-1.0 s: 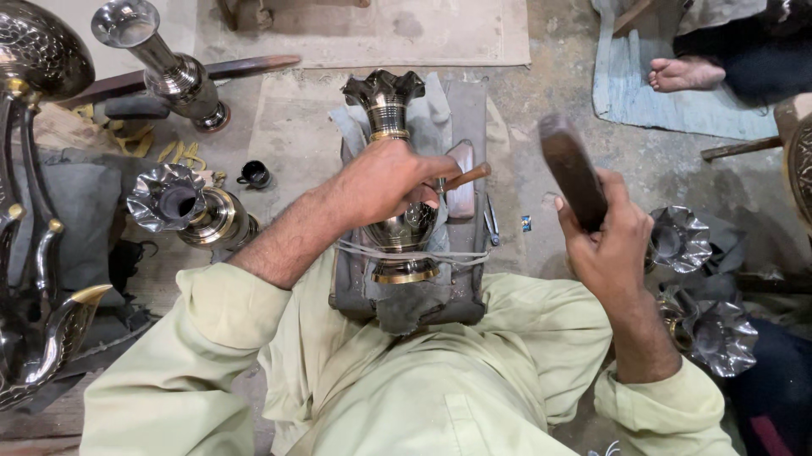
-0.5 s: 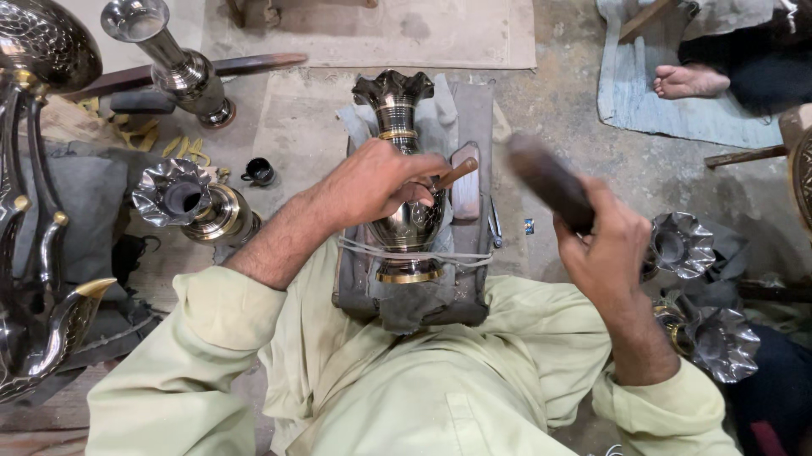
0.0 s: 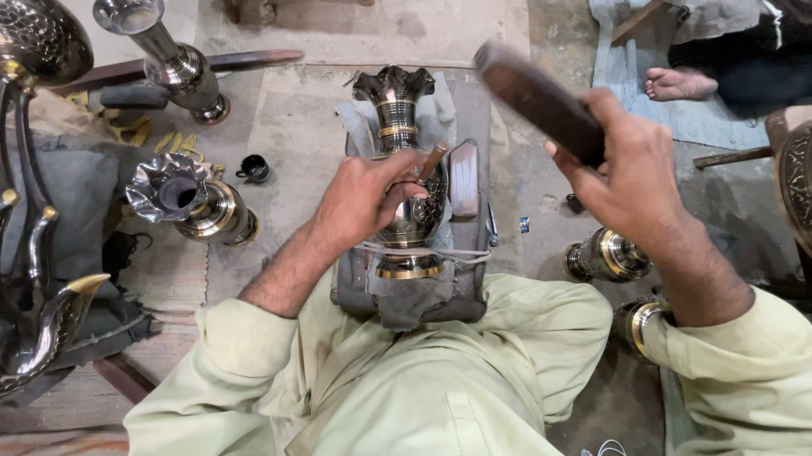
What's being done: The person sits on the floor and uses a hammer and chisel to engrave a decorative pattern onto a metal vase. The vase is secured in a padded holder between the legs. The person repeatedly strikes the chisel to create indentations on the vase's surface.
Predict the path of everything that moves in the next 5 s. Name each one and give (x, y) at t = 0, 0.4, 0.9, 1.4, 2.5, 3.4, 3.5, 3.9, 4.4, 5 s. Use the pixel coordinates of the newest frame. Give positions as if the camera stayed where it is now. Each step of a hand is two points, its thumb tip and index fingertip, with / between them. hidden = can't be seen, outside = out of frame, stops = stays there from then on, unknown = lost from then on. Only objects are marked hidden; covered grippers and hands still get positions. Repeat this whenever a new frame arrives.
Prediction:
dark wooden striking stick: (565, 120) (555, 102) (531, 160) (573, 183) (575, 242) (559, 153) (577, 154) (539, 96) (541, 151) (575, 161)
small brown chisel: (425, 168) (401, 163) (416, 148) (469, 175) (466, 164) (431, 173) (427, 166) (407, 174) (350, 167) (448, 179)
left hand: (425, 190)/(425, 157) (413, 183)/(394, 161) (425, 179)/(419, 144) (449, 200)/(460, 171) (455, 194)/(467, 164) (423, 192)/(428, 162) (418, 189)/(419, 157) (406, 191)/(403, 164) (386, 179)/(369, 158) (447, 199)/(444, 168)
right hand: (558, 150)/(573, 109) (528, 114)/(503, 76) (518, 202)/(528, 173) (576, 205)/(594, 170) (541, 267)/(559, 249) (573, 177)/(564, 129) (569, 173)/(552, 122) (528, 124)/(528, 73) (526, 170)/(510, 127) (568, 182)/(581, 142)

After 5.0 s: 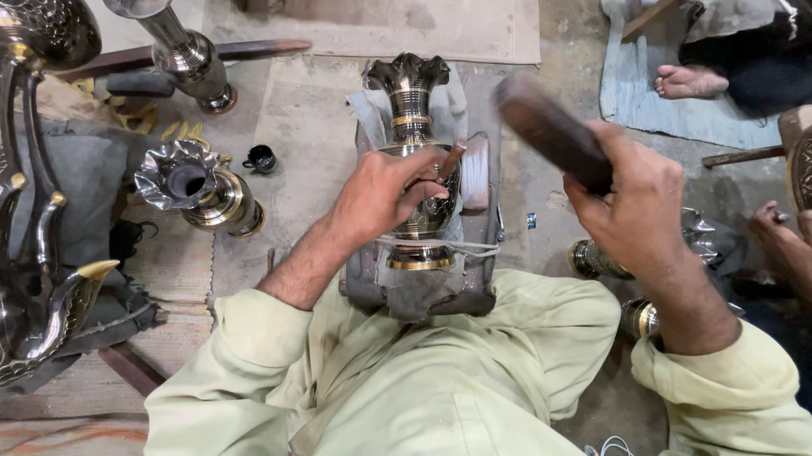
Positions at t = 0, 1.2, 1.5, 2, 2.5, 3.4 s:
dark wooden striking stick: (574, 148) (560, 216) (570, 220) (547, 215) (573, 154) (522, 131)
small brown chisel: (445, 168) (475, 184) (474, 190) (439, 167) (420, 170) (374, 185)
left hand: (445, 189)/(441, 157) (439, 196)/(463, 179) (437, 198)/(463, 180) (430, 195)/(437, 160) (415, 189)/(413, 158) (397, 193)/(376, 197)
right hand: (567, 170)/(579, 128) (551, 232)/(572, 209) (550, 237)/(575, 218) (539, 241)/(558, 223) (563, 173)/(549, 123) (498, 144)/(451, 106)

